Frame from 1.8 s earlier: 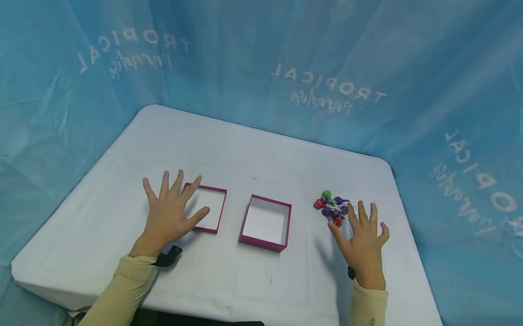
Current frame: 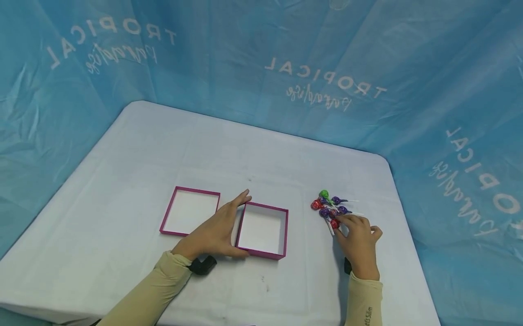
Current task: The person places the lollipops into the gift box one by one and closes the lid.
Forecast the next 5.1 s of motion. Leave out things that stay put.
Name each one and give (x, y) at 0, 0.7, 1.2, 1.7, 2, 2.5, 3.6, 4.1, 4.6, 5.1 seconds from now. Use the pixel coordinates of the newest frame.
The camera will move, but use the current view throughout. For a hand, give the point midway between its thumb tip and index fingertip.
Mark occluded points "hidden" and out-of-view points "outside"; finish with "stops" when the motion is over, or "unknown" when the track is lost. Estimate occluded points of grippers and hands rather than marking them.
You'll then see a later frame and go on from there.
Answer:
red lollipop: (335, 224) (341, 223) (331, 218) (319, 217) (310, 218) (292, 220) (253, 233) (248, 238) (246, 240) (247, 245)
right hand: (337, 225) (342, 223) (332, 218) (319, 217) (309, 218) (292, 222) (255, 235) (251, 239) stops

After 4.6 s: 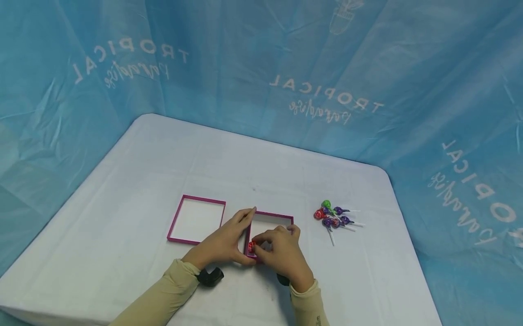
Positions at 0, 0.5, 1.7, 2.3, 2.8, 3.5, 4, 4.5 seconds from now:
right hand: (255, 246) (255, 248) (310, 213) (327, 214) (332, 218) stops

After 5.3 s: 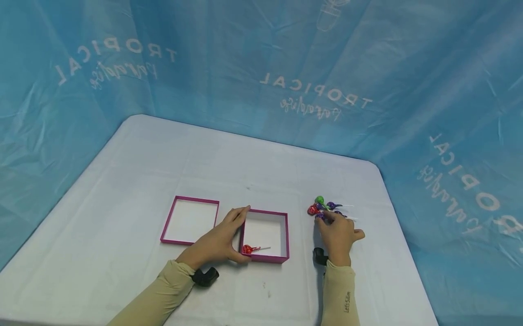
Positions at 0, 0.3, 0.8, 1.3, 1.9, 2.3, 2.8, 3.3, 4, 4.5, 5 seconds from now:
purple lollipop: (320, 214) (321, 214) (319, 212) (312, 211) (294, 216) (279, 223) (268, 226) (257, 234) (251, 235) stops
right hand: (323, 216) (322, 216) (321, 214) (314, 212) (295, 216) (279, 222) (268, 225) (256, 233) (251, 234) stops

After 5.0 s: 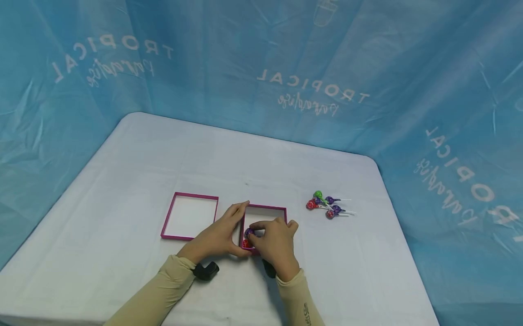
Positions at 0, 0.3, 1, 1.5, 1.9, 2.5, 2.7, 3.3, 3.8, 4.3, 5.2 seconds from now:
right hand: (250, 232) (250, 232) (252, 231) (272, 221) (293, 213) (306, 205) (311, 203) (314, 203) (314, 204) (314, 206) (312, 201)

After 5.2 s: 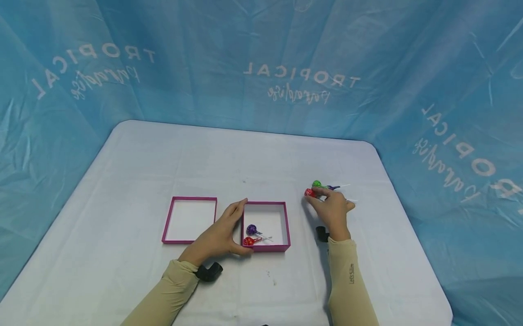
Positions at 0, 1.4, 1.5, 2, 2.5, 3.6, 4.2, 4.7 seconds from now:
red lollipop: (310, 193) (278, 205) (274, 207) (262, 217) (259, 218) (252, 222) stops
right hand: (310, 193) (278, 205) (273, 207) (262, 217) (259, 219) (253, 220) stops

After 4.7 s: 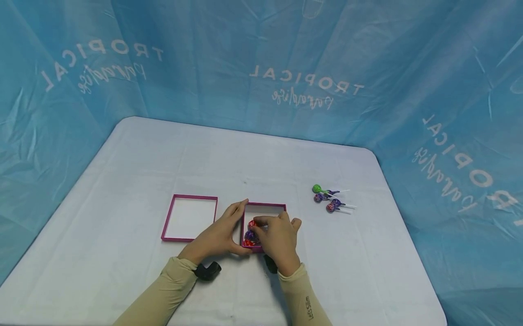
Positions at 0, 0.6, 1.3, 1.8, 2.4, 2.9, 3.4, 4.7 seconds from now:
right hand: (253, 224) (254, 222) (275, 211) (296, 203) (321, 198) (335, 196) (336, 202) (334, 208)

